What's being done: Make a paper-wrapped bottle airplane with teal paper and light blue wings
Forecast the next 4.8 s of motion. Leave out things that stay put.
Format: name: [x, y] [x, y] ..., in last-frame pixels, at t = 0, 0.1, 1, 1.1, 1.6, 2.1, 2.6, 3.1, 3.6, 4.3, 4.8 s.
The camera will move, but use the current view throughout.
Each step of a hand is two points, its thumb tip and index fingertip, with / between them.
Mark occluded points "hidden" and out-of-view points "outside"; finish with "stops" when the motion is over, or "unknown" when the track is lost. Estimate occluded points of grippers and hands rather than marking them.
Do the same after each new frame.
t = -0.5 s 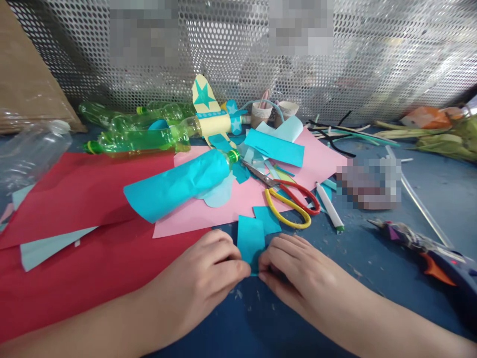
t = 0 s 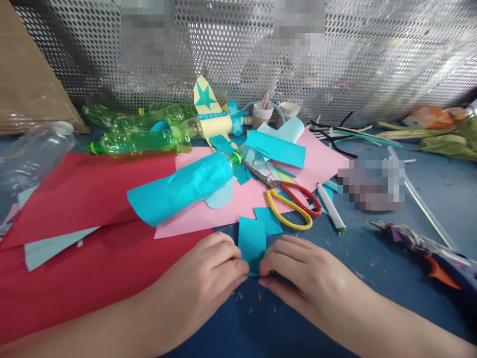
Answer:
left hand: [248, 271]/[253, 283] [246, 272]/[252, 281] [243, 271]/[249, 277] [244, 272]/[249, 278] [244, 271]/[251, 271] [249, 268]/[250, 273] [251, 268]/[250, 278] [247, 274]/[250, 282] [245, 271]/[248, 279] [245, 273]/[250, 275] [245, 267]/[250, 268]
right hand: [264, 273]/[264, 283] [265, 271]/[263, 282] [267, 266]/[265, 279] [267, 265]/[263, 278] [269, 263]/[262, 274] [266, 264]/[260, 272] [269, 268]/[265, 278] [265, 267]/[263, 277] [266, 263]/[263, 273] [268, 261]/[263, 271] [267, 258]/[261, 268]

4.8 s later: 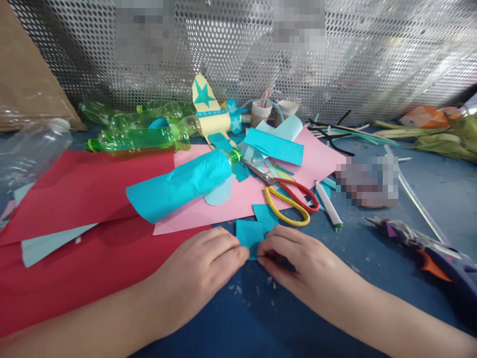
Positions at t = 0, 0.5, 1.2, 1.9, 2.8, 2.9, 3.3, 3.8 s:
left hand: [243, 261]/[248, 263] [242, 264]/[247, 267] [243, 260]/[249, 260] [243, 249]/[248, 254] [244, 262]/[248, 267] [247, 261]/[249, 266] [246, 261]/[252, 266] [239, 262]/[247, 263]

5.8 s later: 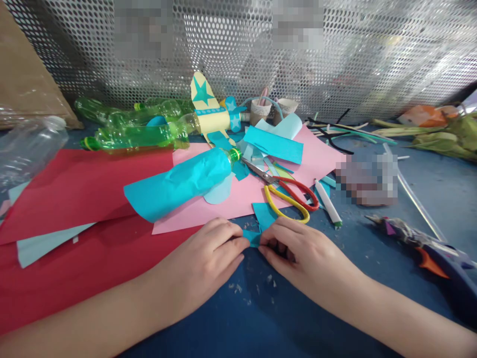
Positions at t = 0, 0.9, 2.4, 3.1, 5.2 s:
small teal paper strip: [252, 239] [253, 238] [255, 226] [265, 223] [264, 260]
left hand: [247, 252]/[251, 248] [245, 250]/[253, 242] [240, 226]/[251, 229] [273, 230]/[268, 236] [276, 263]/[271, 277]
right hand: [267, 245]/[262, 250] [267, 243]/[260, 249] [269, 229]/[265, 234] [289, 254]/[273, 242] unknown

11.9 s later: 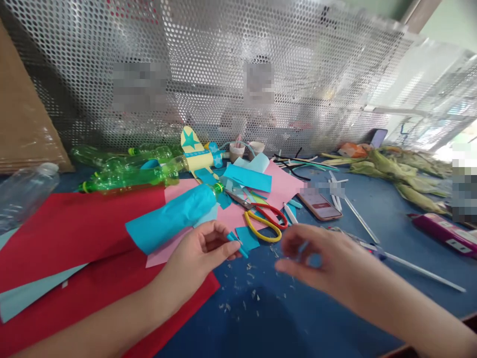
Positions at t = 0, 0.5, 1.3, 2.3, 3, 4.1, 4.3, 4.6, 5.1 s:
small teal paper strip: [238, 246] [231, 238] [233, 243] [234, 245] [237, 240] [233, 237] [230, 236] [228, 245] [229, 242]
green bottle wrapped in teal paper: [174, 218] [174, 218] [174, 218] [174, 218] [174, 218] [174, 218] [174, 218] [175, 213] [152, 195]
left hand: [245, 243]/[229, 240] [232, 235]/[223, 234] [235, 243]/[231, 239] [233, 243]/[231, 245] [230, 238]/[235, 241] [227, 234]/[229, 238] [223, 232]/[226, 228] [190, 225]/[191, 189] [170, 196]/[169, 171]
right hand: [276, 262]/[286, 256] [231, 259]/[236, 242] [239, 248]/[248, 253] [239, 250]/[241, 254] [244, 240]/[240, 241] [239, 238]/[237, 240] [242, 237]/[239, 240] [242, 244]/[237, 247] [241, 242]/[233, 241]

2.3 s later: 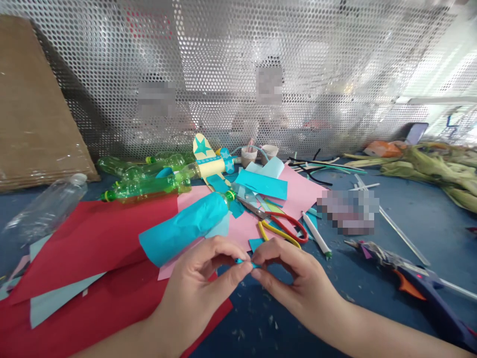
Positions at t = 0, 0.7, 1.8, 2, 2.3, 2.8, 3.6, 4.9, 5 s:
small teal paper strip: [248, 264] [252, 257] [247, 250] [244, 249] [242, 259] [243, 254] [245, 252] hidden hidden
green bottle wrapped in teal paper: [186, 227] [186, 227] [186, 227] [186, 227] [187, 223] [166, 204] [176, 215] [170, 211] [168, 206]
left hand: [247, 263]/[245, 266] [243, 256]/[250, 260] [240, 249]/[243, 252] [236, 246]/[239, 242] [202, 235]/[203, 198] [183, 204]/[181, 179] [211, 235]/[220, 233] [173, 224]/[174, 190] [173, 216]/[170, 186]
right hand: [254, 270]/[257, 275] [260, 258]/[255, 261] [254, 252]/[252, 255] [257, 251]/[254, 256] [257, 258]/[252, 262] [256, 255]/[247, 254] [262, 223]/[256, 223] [274, 203]/[270, 204] [269, 201]/[264, 202]

